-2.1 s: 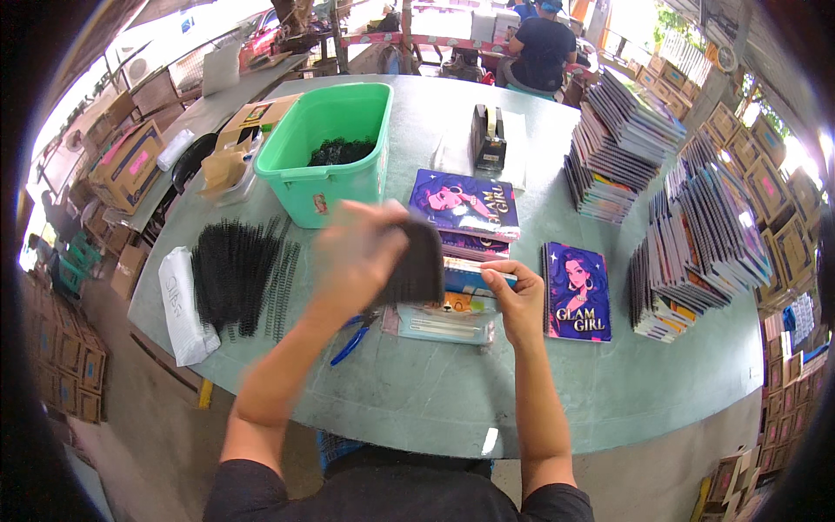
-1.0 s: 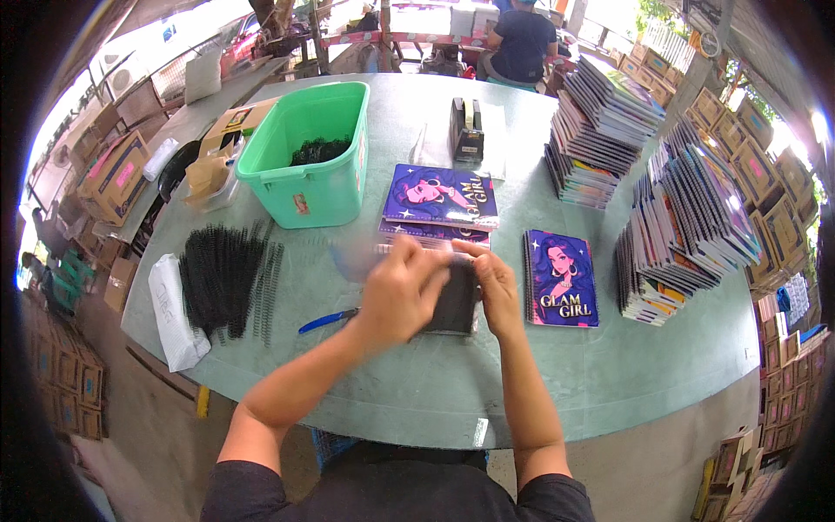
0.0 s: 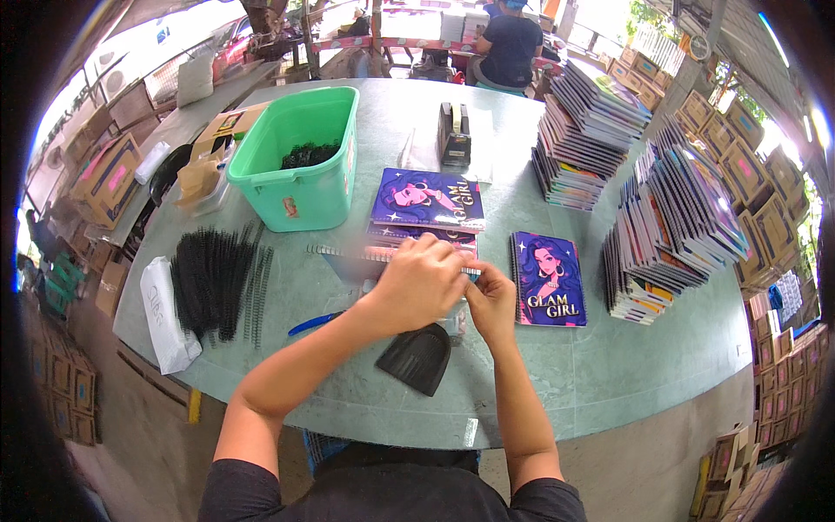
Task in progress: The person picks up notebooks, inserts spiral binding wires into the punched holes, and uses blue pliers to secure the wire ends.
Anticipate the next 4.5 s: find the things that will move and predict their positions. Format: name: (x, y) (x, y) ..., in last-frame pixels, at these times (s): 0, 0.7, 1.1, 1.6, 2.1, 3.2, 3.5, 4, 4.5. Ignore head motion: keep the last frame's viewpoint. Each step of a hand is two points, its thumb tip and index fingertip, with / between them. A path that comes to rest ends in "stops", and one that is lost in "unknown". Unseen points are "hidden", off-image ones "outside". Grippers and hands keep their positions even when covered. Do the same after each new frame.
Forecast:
blue pliers: (317, 322) (322, 328) (282, 289) (282, 287) (295, 273) (319, 323) (320, 320) (317, 324) (304, 329)
Glam Girl notebook: (385, 266) (383, 258) (391, 259) (398, 265) (388, 258) (549, 281) (542, 276) stops
black spiral binding wire: (385, 257) (376, 238) (393, 242) (403, 252) (385, 231) (518, 279) (502, 283) stops
left hand: (462, 282)/(462, 261) (329, 346)/(329, 319) (323, 281)/(328, 281) (325, 278)/(325, 286) (332, 279)/(329, 272) (332, 334)/(315, 313) (336, 337)/(322, 313) (337, 339)/(325, 316) (370, 240)/(361, 209)
right hand: (461, 279)/(459, 267) (422, 256)/(419, 232) (335, 244)/(315, 235) (338, 248)/(334, 237) (330, 170)/(332, 127) (585, 293)/(588, 280) (486, 224)/(477, 210) (408, 227)/(388, 214) (404, 237)/(384, 203)

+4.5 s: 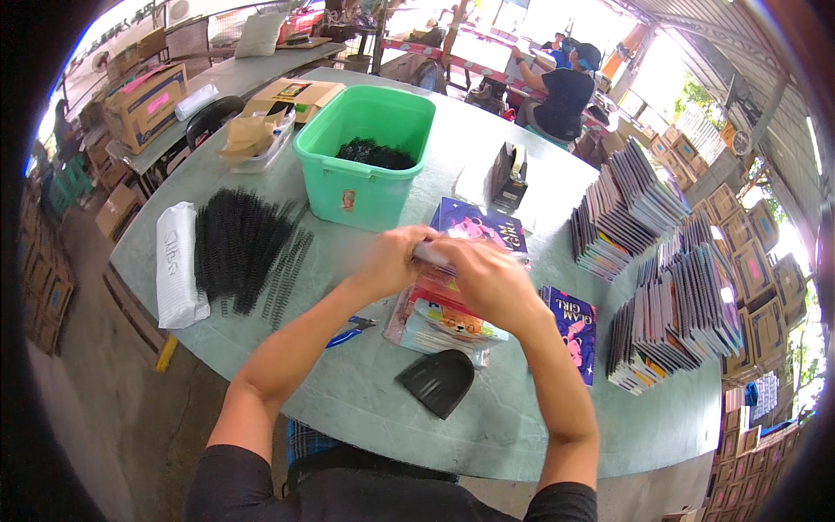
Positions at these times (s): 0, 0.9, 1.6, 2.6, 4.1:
black rubber pad: (438, 381) (438, 381) (438, 381) (438, 381) (400, 325)
Glam Girl notebook: (463, 265) (437, 289) (464, 300) (459, 301) (437, 289)
Glam Girl notebook: (467, 258) (463, 277) stops
Glam Girl notebook: (471, 252) (465, 270) stops
black spiral binding wire: hidden (289, 265) hidden (373, 270) (392, 266)
left hand: (433, 261)/(433, 229) (305, 304)/(290, 291) (361, 254)/(361, 234) (391, 271)/(376, 270) (392, 312)/(406, 298)
right hand: (472, 269)/(467, 234) (474, 283)/(501, 250) (388, 279)/(417, 274) (401, 278)/(403, 265) (451, 291)/(452, 287)

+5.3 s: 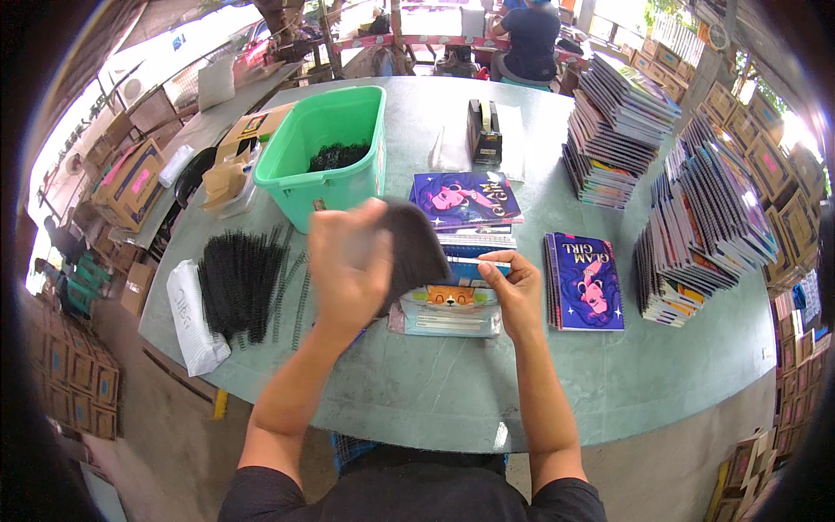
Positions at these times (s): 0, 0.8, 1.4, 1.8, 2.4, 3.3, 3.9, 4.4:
black rubber pad: (410, 251) (480, 303) (450, 360) stops
blue pliers: (274, 343) (274, 343) (274, 343) (274, 343) (294, 302) (315, 289) (346, 333) (344, 341)
Glam Girl notebook: (463, 271) (408, 270) (411, 274) (426, 278) (424, 272) (407, 268) (523, 212) (584, 281)
black spiral binding wire: (450, 260) (402, 257) (408, 264) (419, 262) (424, 254) (408, 245) (584, 191) (548, 272)
left hand: (411, 266)/(421, 239) (462, 299)/(471, 275) (495, 290)/(499, 276) (385, 336)/(390, 311) (347, 300)/(357, 294) (352, 285)/(355, 276) (351, 342)/(337, 319) (285, 340)/(273, 326)
right hand: (478, 264)/(480, 257) (505, 262)/(476, 261) (491, 287)/(484, 273) (487, 283)/(484, 255) (364, 260)/(339, 250) (344, 184)/(338, 151) (577, 232)/(581, 205) (547, 269)/(557, 262)

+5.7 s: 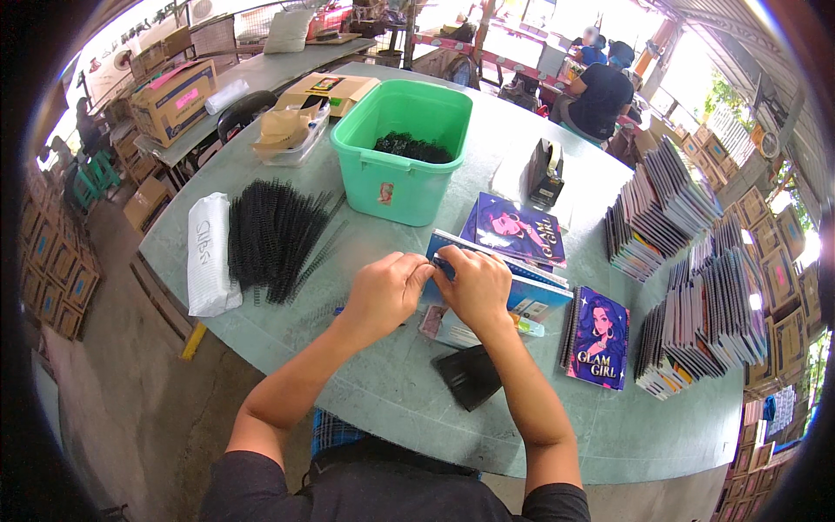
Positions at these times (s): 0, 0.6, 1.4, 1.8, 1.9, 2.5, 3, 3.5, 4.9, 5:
black rubber pad: (470, 376) (470, 376) (431, 306) (429, 260) (440, 303) (459, 257) hidden hidden (528, 310) (528, 317)
Glam Girl notebook: (502, 287) (493, 288) (477, 283) (478, 284) (477, 280) (496, 291) (486, 288) (481, 288) (481, 286) (477, 274)
black spiral binding wire: (432, 261) (413, 258) (418, 259) (453, 268) (437, 259) (490, 280) (442, 260) (443, 261) (463, 270) (474, 263)
left hand: (426, 271)/(423, 264) (405, 261)/(398, 255) (408, 275)/(415, 254) (420, 275)/(433, 251) (424, 273)/(440, 249) (454, 270)/(468, 247) outside outside (520, 293)/(541, 274) (520, 302)/(542, 281)
right hand: (434, 269)/(447, 262) (435, 262)/(444, 246) (500, 285)/(506, 284) (488, 285)/(490, 279) (490, 284)/(490, 278) (519, 302)/(524, 293) (530, 302)/(533, 295) (528, 300)/(531, 296) (561, 299)/(530, 296) (561, 299)/(531, 297)

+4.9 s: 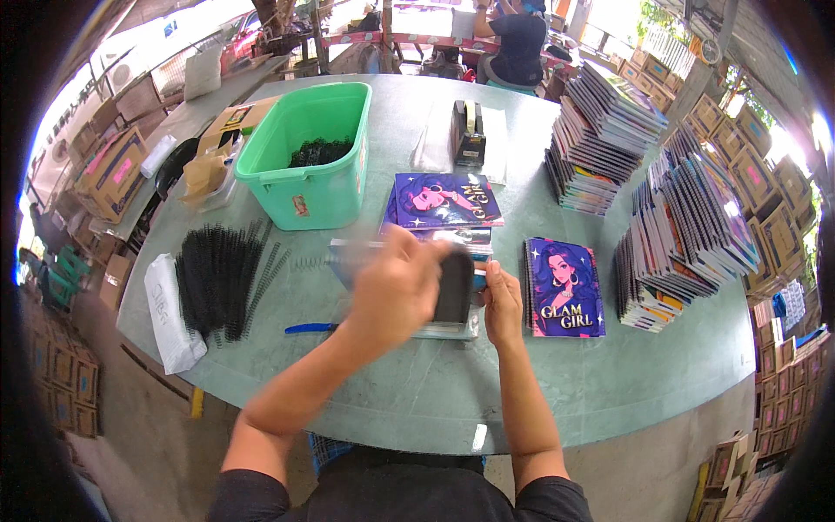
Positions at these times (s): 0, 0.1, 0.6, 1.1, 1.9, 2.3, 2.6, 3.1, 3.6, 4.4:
black rubber pad: (451, 284) (457, 291) (434, 370) stops
blue pliers: (316, 329) (316, 329) (316, 329) (316, 329) (315, 286) (312, 281) (317, 303) (318, 303) (315, 324) (303, 329)
Glam Girl notebook: (404, 271) (397, 261) (395, 275) (414, 277) (398, 271) (398, 277) (412, 277) (386, 265) (567, 208) (564, 286)
black spiral binding wire: (372, 262) (383, 252) (392, 266) (413, 272) (400, 252) (398, 259) (414, 260) (387, 239) (625, 219) (529, 286)
left hand: (432, 270)/(446, 245) (439, 279)/(453, 251) (470, 295)/(480, 275) (411, 333)/(414, 311) (324, 298)/(331, 286) (329, 288)/(328, 285) (323, 281)/(346, 297) (334, 316)/(329, 286) (309, 326)/(297, 306) (251, 318)/(244, 310)
right hand: (492, 262)/(461, 267) (493, 262)/(463, 268) (469, 287)/(461, 271) (472, 293)/(469, 269) (346, 253)/(322, 241) (346, 257)/(328, 251) (350, 256)/(352, 242) (366, 206)/(367, 158) (603, 230)/(608, 216) (552, 335)/(556, 307)

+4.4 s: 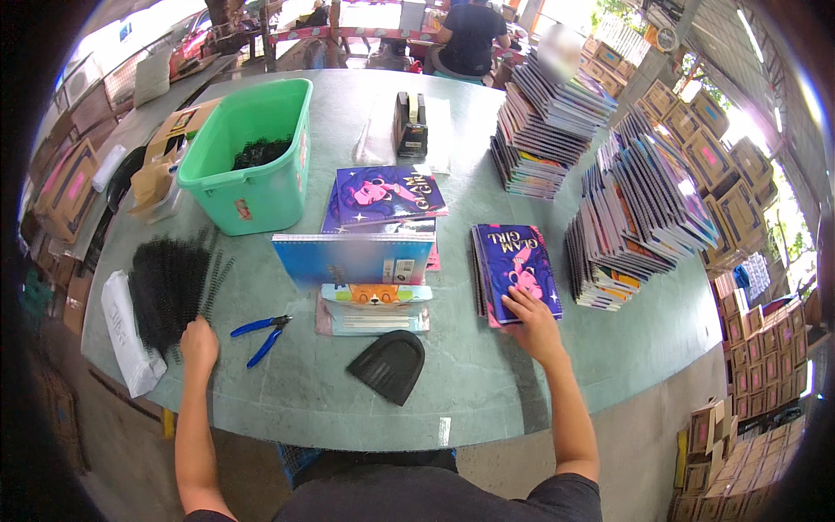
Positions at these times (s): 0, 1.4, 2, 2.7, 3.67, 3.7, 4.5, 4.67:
black rubber pad: (389, 365) (389, 365) (389, 365) (389, 365) (289, 303) (283, 295) (312, 367) (312, 367)
Glam Girl notebook: (355, 260) (380, 265) (378, 265) (368, 264) (353, 269) stops
black spiral binding wire: (213, 287) (291, 259) (289, 259) (270, 243) (298, 264) (299, 260) (275, 266) (273, 268)
left hand: (207, 328)/(199, 321) (293, 264)/(286, 264) (283, 256)/(289, 267) (365, 330)/(356, 307) (275, 284)/(272, 258) (268, 279)/(261, 253) (273, 275)/(266, 255) (299, 309)/(289, 286)
right hand: (508, 322)/(510, 294) (311, 261)/(310, 252) (307, 262)/(301, 250) (299, 255)/(290, 230) (351, 263)/(352, 254) (353, 262)/(352, 252) (301, 267)/(308, 259) (304, 267)/(308, 258)

